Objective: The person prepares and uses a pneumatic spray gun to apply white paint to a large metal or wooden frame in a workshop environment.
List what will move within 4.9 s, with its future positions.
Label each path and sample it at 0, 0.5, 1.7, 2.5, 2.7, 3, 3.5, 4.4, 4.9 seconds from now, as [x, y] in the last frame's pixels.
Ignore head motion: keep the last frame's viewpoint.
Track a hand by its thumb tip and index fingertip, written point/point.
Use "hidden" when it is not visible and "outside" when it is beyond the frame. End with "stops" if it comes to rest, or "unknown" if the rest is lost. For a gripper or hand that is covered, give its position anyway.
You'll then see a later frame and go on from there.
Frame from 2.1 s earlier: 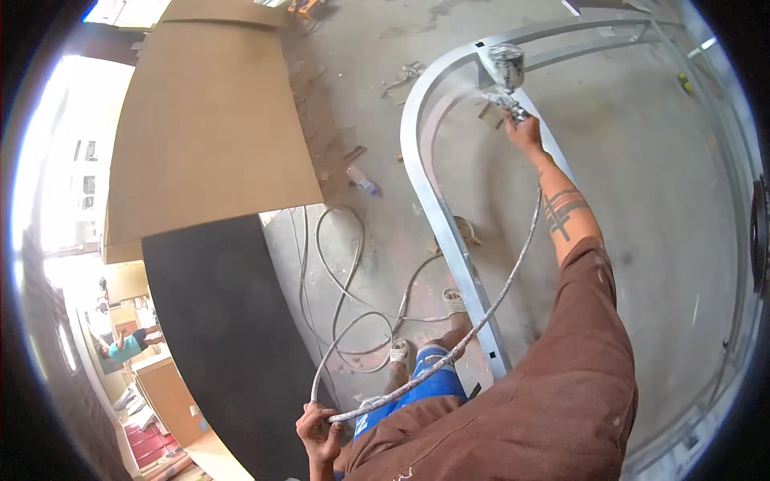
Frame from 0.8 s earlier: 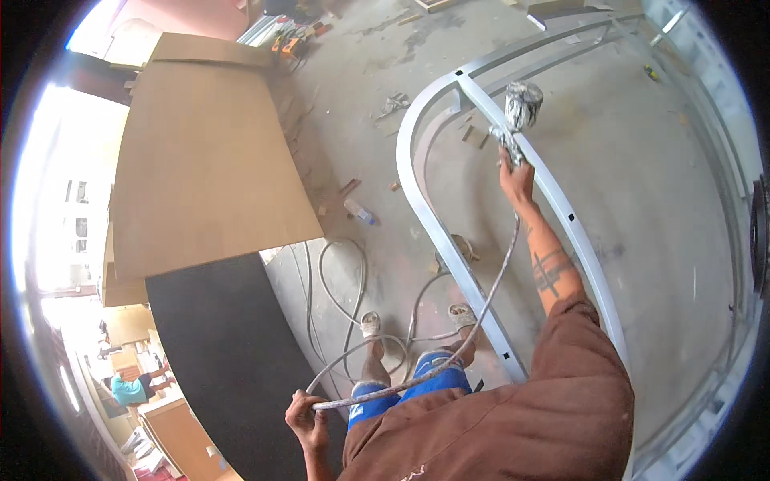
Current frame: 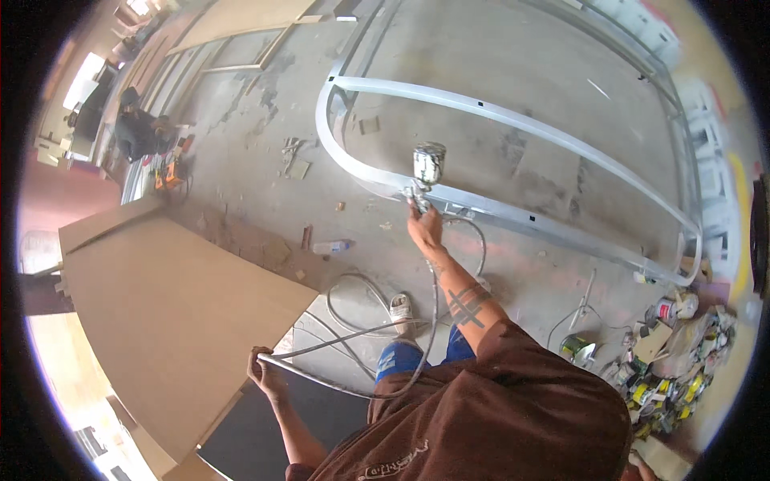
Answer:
paint spray gun with metal cup: [422, 178] [556, 241] [443, 241] [414, 254] [375, 244] [428, 257] [402, 247] [327, 213] [386, 273]
long grey air hose: [367, 396] [400, 384] [374, 377] [392, 407] [391, 405] [375, 405] [329, 407] [296, 377] [302, 384]
left hand: [260, 354]/[271, 352] [304, 343]/[309, 339] [327, 368]/[324, 363] [369, 416]/[362, 412] [368, 416]/[358, 414] [350, 412]/[343, 410] [311, 413]/[310, 409] [271, 401]/[276, 402] [274, 394]/[276, 395]
right hand: [410, 199]/[418, 201] [540, 252]/[538, 256] [433, 266]/[438, 260] [406, 275]/[407, 268] [380, 268]/[382, 262] [417, 277]/[417, 273] [383, 259]/[388, 256] [314, 228]/[319, 226] [364, 279]/[372, 275]

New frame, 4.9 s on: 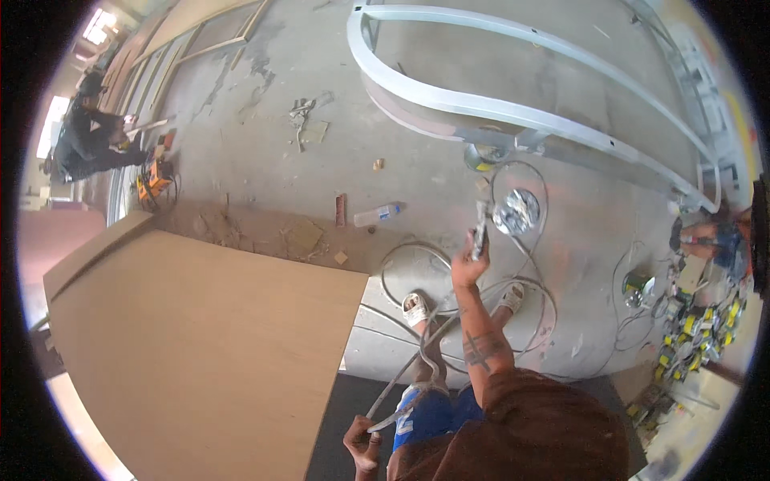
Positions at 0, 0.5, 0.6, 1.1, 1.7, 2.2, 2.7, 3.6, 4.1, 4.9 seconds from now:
paint spray gun with metal cup: [496, 219] [483, 197] [514, 209] [552, 208] [563, 214] [620, 210] [678, 236] [685, 205] [697, 231] [701, 236]
long grey air hose: [415, 400] [429, 400] [435, 398] [442, 381] [474, 377] [538, 347] [600, 309] [664, 292] [671, 278] [688, 290]
left hand: [378, 429]/[377, 428] [391, 425]/[386, 425] [395, 425]/[390, 424] [406, 424]/[393, 424] [441, 413]/[425, 414] [501, 368]/[496, 365] [585, 322]/[576, 322] [661, 263]/[663, 260] [672, 250]/[673, 248] [696, 272]/[696, 270]
right hand: [467, 232]/[475, 226] [459, 223]/[468, 212] [487, 225]/[494, 218] [530, 205]/[525, 204] [550, 227]/[552, 223] [606, 224]/[607, 222] [668, 233]/[667, 236] [681, 221]/[680, 219] [691, 241]/[688, 239] [695, 238]/[694, 236]

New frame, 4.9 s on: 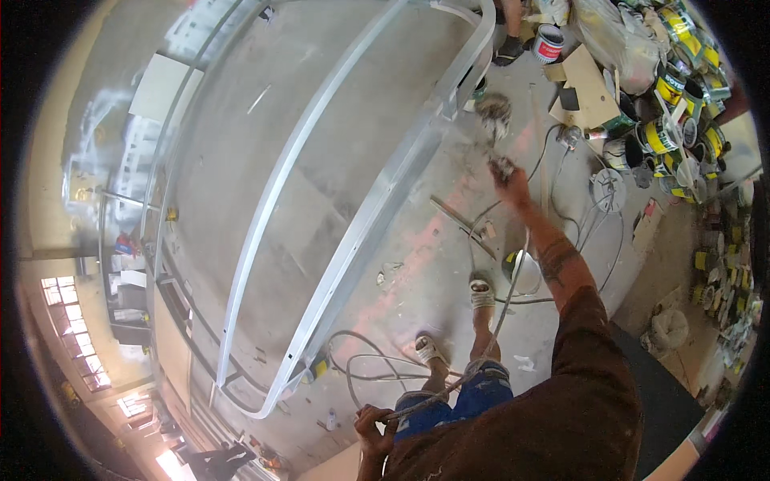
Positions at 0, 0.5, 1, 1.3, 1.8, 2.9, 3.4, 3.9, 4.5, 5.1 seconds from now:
paint spray gun with metal cup: [494, 135] [482, 158] [507, 109] [510, 123] [510, 104] [453, 74] [519, 37] [430, 227] [393, 294] [336, 394]
long grey air hose: [455, 386] [475, 381] [472, 375] [477, 368] [480, 360] [488, 366] [478, 353] [462, 413] [425, 470] outside
left hand: [392, 417]/[390, 414] [406, 412]/[402, 409] [407, 411]/[404, 410] [409, 412]/[406, 411] [406, 408]/[403, 408] [400, 413]/[397, 409] [398, 413]/[395, 413] [396, 440]/[393, 439] outside outside
right hand: [484, 167]/[486, 159] [490, 188]/[488, 182] [490, 127]/[484, 136] [494, 127]/[491, 142] [499, 119]/[495, 129] [460, 100]/[471, 97] [505, 56]/[514, 56] [450, 252]/[449, 241] [401, 323]/[401, 310] [360, 403]/[355, 397]

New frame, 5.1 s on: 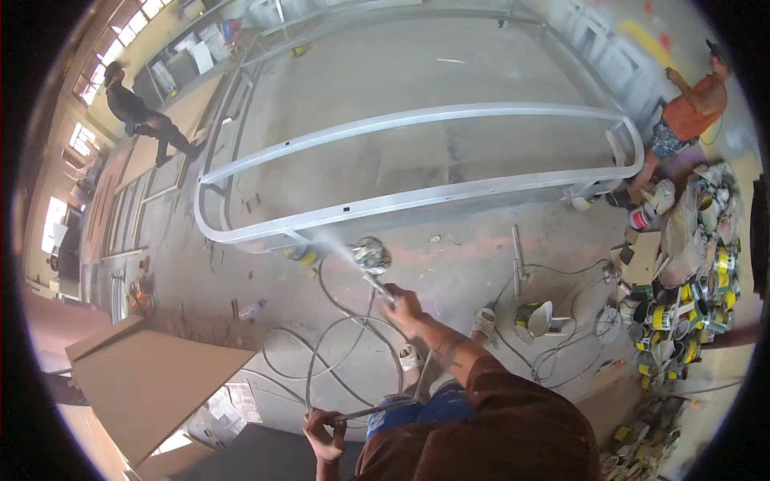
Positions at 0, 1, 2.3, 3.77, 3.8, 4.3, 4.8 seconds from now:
paint spray gun with metal cup: [373, 267] [609, 319] [588, 274] [591, 293] [590, 292] [582, 289] [563, 278]
long grey air hose: [385, 406] [440, 339] [384, 316] [399, 289] [398, 288] [387, 284] [391, 263]
left hand: [343, 418]/[340, 416] [390, 314]/[385, 311] [429, 330]/[419, 328] [418, 327]/[407, 329] [418, 327]/[407, 329] [409, 325]/[399, 320] [392, 302]/[385, 301]
right hand: [385, 295]/[387, 286] [583, 326]/[582, 323] [571, 292]/[573, 288] [574, 310]/[577, 308] [573, 310]/[576, 308] [566, 304]/[568, 303] [548, 296]/[552, 298]

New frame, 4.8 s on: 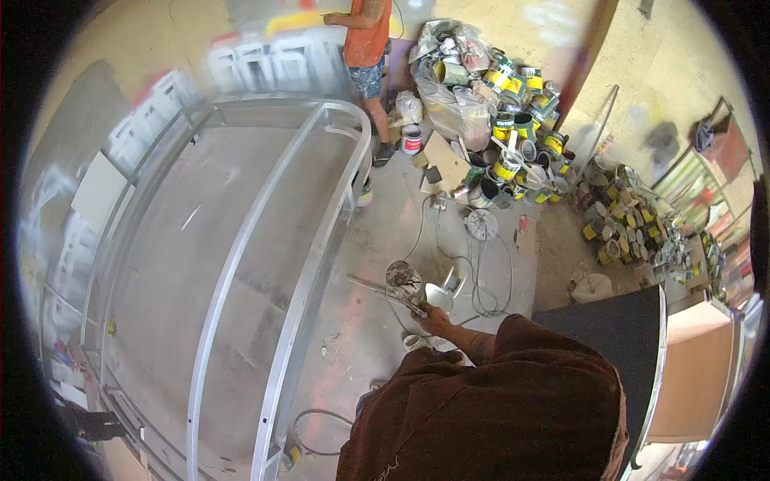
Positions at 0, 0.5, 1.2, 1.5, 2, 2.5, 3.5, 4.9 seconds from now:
paint spray gun with metal cup: [405, 289] [430, 307] [477, 317] [472, 301] [420, 244] [348, 244] [384, 192] [369, 225]
long grey air hose: [325, 412] [351, 405] [380, 376] [378, 372] [360, 441] [379, 453] [366, 383] [413, 346]
left hand: [358, 427]/[355, 430] [342, 420]/[339, 422] [340, 402]/[336, 407] [345, 409]/[337, 415] [375, 408]/[371, 411] [387, 411]/[386, 415] [359, 436]/[358, 443] [398, 386]/[394, 390]
right hand: [413, 312]/[418, 305] [433, 333]/[440, 326] [466, 342]/[473, 337] [456, 326]/[462, 318] [423, 275]/[423, 266] [368, 270]/[364, 261] [382, 204]/[379, 217] [378, 239]/[380, 232]

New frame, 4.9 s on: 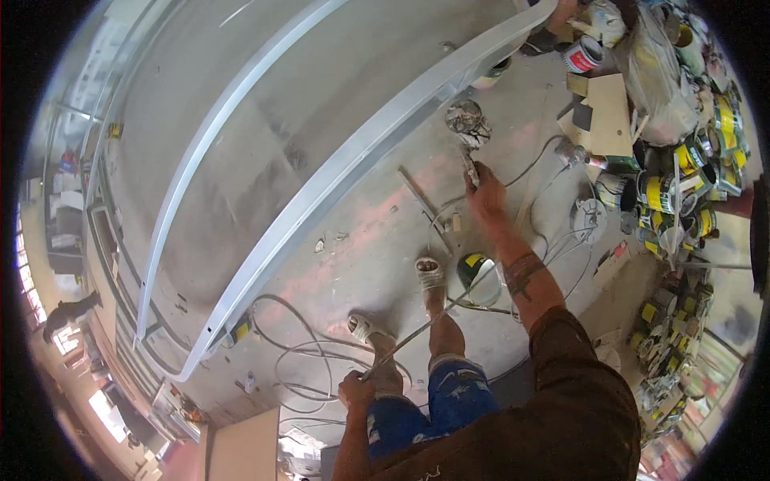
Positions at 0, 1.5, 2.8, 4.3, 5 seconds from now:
paint spray gun with metal cup: [467, 138] [465, 154] [479, 147] [501, 109] [367, 201]
long grey air hose: [415, 333] [398, 322] [387, 298] [412, 317] [367, 375]
left hand: [367, 376]/[361, 374] [370, 365]/[364, 364] [364, 363]/[361, 369] [384, 364]/[377, 365] [343, 421]/[344, 422]
right hand: [466, 170]/[476, 160] [460, 183]/[469, 160] [456, 170]/[461, 161] [486, 135]/[491, 135] [368, 231]/[380, 227]

